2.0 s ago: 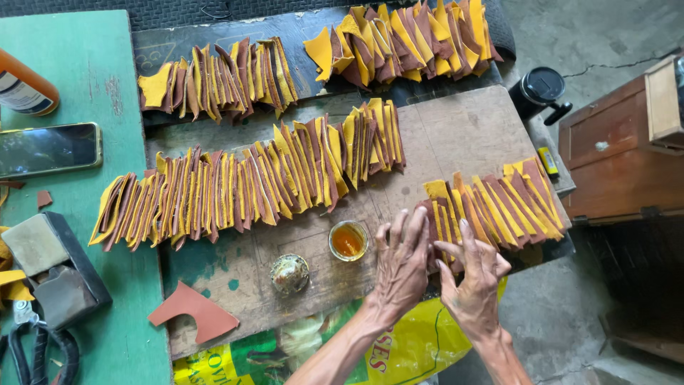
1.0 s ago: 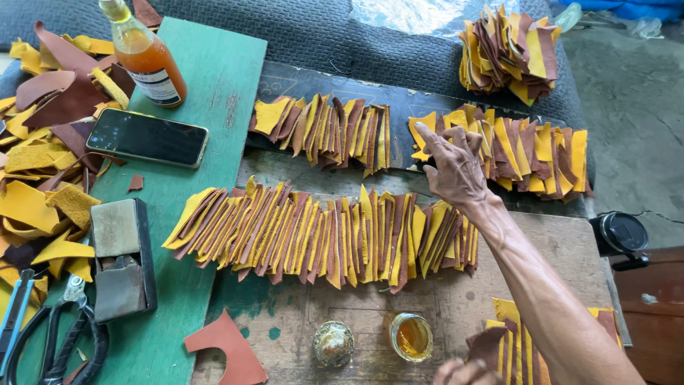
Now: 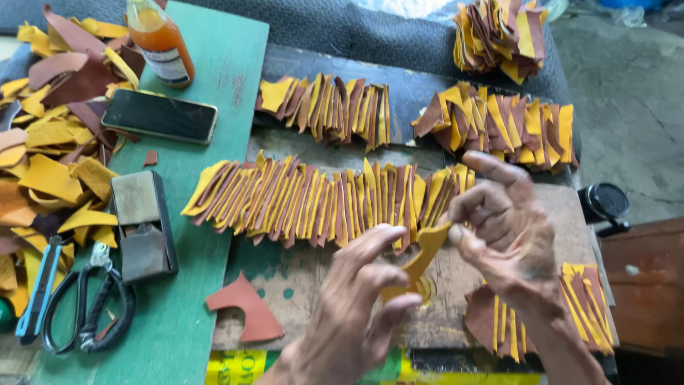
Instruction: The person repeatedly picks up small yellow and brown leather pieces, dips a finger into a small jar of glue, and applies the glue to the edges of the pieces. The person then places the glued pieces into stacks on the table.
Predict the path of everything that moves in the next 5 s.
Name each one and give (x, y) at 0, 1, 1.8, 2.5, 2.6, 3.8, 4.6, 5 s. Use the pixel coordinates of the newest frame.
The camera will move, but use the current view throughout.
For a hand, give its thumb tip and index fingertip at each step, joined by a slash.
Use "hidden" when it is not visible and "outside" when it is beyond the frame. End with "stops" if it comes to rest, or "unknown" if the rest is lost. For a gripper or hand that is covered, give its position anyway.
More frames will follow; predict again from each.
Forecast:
yellow leather piece: (419, 260) (357, 330) (379, 345) (408, 371) (407, 371) (399, 355) (402, 338) (402, 336)
left hand: (409, 299)/(400, 283) (354, 339)/(358, 301) (379, 352)/(380, 308) (406, 377)/(410, 318) (405, 374)/(408, 316) (400, 357)/(399, 305) (407, 360)/(400, 302) (408, 361)/(400, 302)
right hand: (456, 232)/(476, 159) (456, 332)/(428, 322) (455, 322)/(430, 324) (425, 348)/(428, 306) (425, 352)/(427, 314) (432, 373)/(418, 358) (426, 377)/(425, 328) (427, 377)/(424, 329)

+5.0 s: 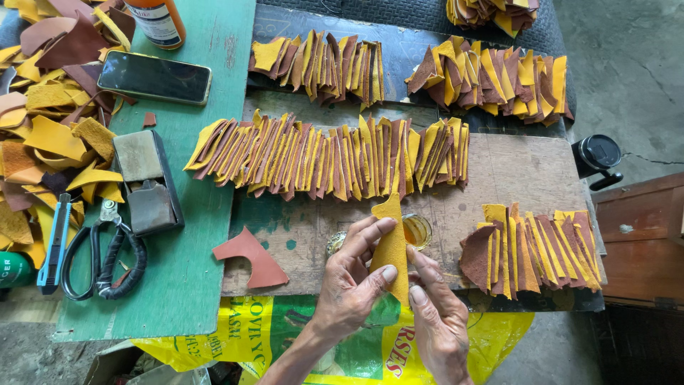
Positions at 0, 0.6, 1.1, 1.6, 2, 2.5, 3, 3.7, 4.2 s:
yellow leather piece: (391, 249) (384, 242) (379, 234) (412, 238) (487, 267) (492, 250) (488, 246) (474, 238) (474, 238)
left hand: (397, 272)/(390, 223) (391, 263)/(384, 215) (387, 255)/(374, 209) (422, 267)/(410, 224) (482, 277)/(488, 251) (485, 260)/(492, 233) (476, 273)/(489, 237) (442, 191)/(441, 180) (416, 80)/(411, 69)
right hand: (416, 292)/(413, 251) (408, 295)/(409, 256) (407, 304)/(409, 276) (461, 320)/(461, 296) (502, 281)/(546, 238) (501, 280)/(546, 237) (514, 276)/(549, 241) (499, 100)/(519, 49) (440, 69)/(445, 19)

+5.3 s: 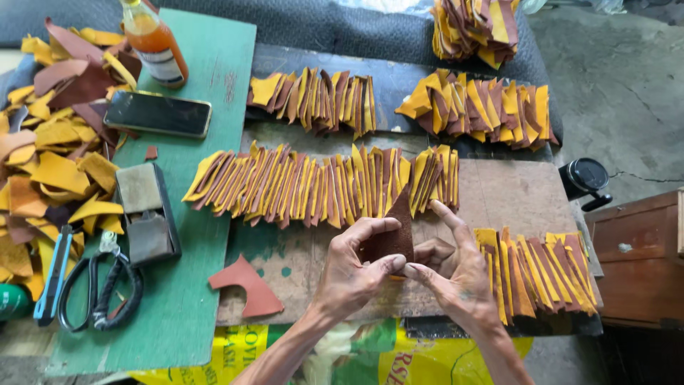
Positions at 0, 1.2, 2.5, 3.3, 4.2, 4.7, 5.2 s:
brown leather piece: (390, 237) (349, 283) (371, 299) (372, 298) (372, 297) (368, 282) (365, 280)
left hand: (402, 258)/(397, 226) (352, 313)/(351, 261) (367, 333)/(377, 267) (367, 336)/(381, 268) (367, 331)/(379, 264) (373, 314)/(372, 253) (371, 312)/(368, 250)
right hand: (408, 266)/(434, 203) (430, 274)/(405, 270) (397, 292)/(395, 245) (400, 290)/(395, 249) (409, 285)/(393, 255) (404, 319)/(398, 264) (397, 328)/(397, 276)

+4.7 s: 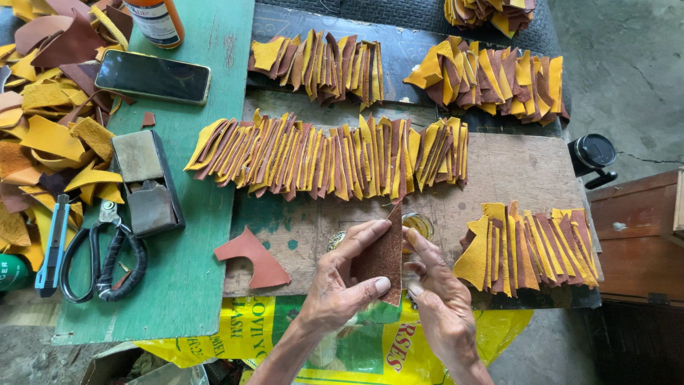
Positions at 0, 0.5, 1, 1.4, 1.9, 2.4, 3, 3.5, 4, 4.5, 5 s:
brown leather piece: (379, 257) (377, 255) (374, 249) (375, 247) (378, 249) (371, 243) (373, 243) (375, 243) (388, 247) (426, 257) (485, 265)
small glass glue jar: (416, 230) (416, 230) (416, 230) (416, 230) (416, 230) (416, 230) (416, 230) (416, 230) (416, 230) (422, 235) (427, 240)
left hand: (390, 286)/(388, 226) (388, 284)/(384, 223) (387, 274)/(378, 214) (389, 275)/(378, 215) (393, 282)/(380, 215) (391, 271)/(371, 208) (397, 270)/(373, 207) (400, 273)/(376, 209) (417, 279)/(393, 214) (453, 291)/(435, 223) (486, 286)/(500, 240)
right hand: (417, 293)/(413, 238) (409, 303)/(411, 251) (400, 300)/(396, 255) (409, 293)/(398, 263) (419, 287)/(403, 261) (435, 289)/(411, 284) (417, 319)/(409, 271) (415, 313)/(410, 281) (432, 319)/(424, 289) (496, 350)/(468, 332) (515, 281)/(564, 238)

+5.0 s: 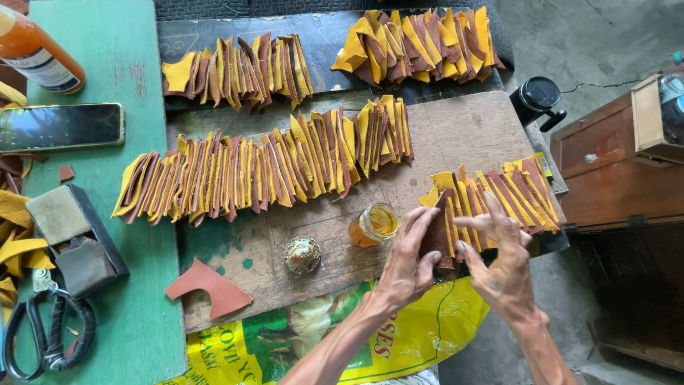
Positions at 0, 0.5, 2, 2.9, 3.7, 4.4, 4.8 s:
brown leather piece: (436, 235) (430, 238) (421, 235) stops
yellow leather piece: (349, 52) (349, 52) (349, 52) (352, 53) (467, 189) (476, 213) (392, 239)
small glass glue jar: (374, 225) (355, 216) stops
left hand: (434, 257)/(435, 209) (425, 258)/(426, 213) (387, 261)/(381, 230) (322, 268)/(313, 252) (453, 173)/(474, 141) (456, 204)/(467, 178) (377, 267)/(384, 239)
right hand: (459, 246)/(490, 193) (454, 242)/(478, 187) (438, 240)/(449, 184) (355, 56)/(338, 21) (467, 205)/(513, 161) (506, 225)/(551, 189) (404, 220)/(443, 156)

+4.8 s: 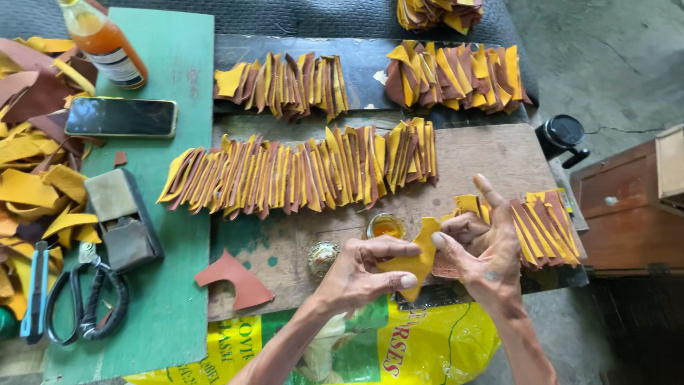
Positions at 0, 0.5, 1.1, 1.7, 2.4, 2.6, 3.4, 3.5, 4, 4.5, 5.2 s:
yellow leather piece: (417, 257) (360, 268) (318, 288) (313, 288) (322, 292) (321, 291) (324, 291) (324, 292) (323, 293) (328, 296) (330, 298)
left hand: (407, 282)/(415, 255) (364, 269)/(365, 256) (331, 280)/(330, 263) (327, 280)/(325, 257) (334, 283)/(331, 255) (335, 283)/(331, 254) (338, 282)/(334, 254) (337, 283)/(334, 255) (337, 284)/(333, 255) (346, 286)/(345, 247) (352, 288)/(351, 249)
right hand: (437, 238)/(480, 180) (378, 299)/(417, 238) (410, 245)/(374, 225) (409, 246)/(384, 242) (405, 239)/(384, 237) (407, 241)/(383, 239) (409, 253)/(380, 245) (404, 248)/(382, 241) (403, 244)/(385, 240) (379, 288)/(371, 252) (372, 288)/(360, 246)

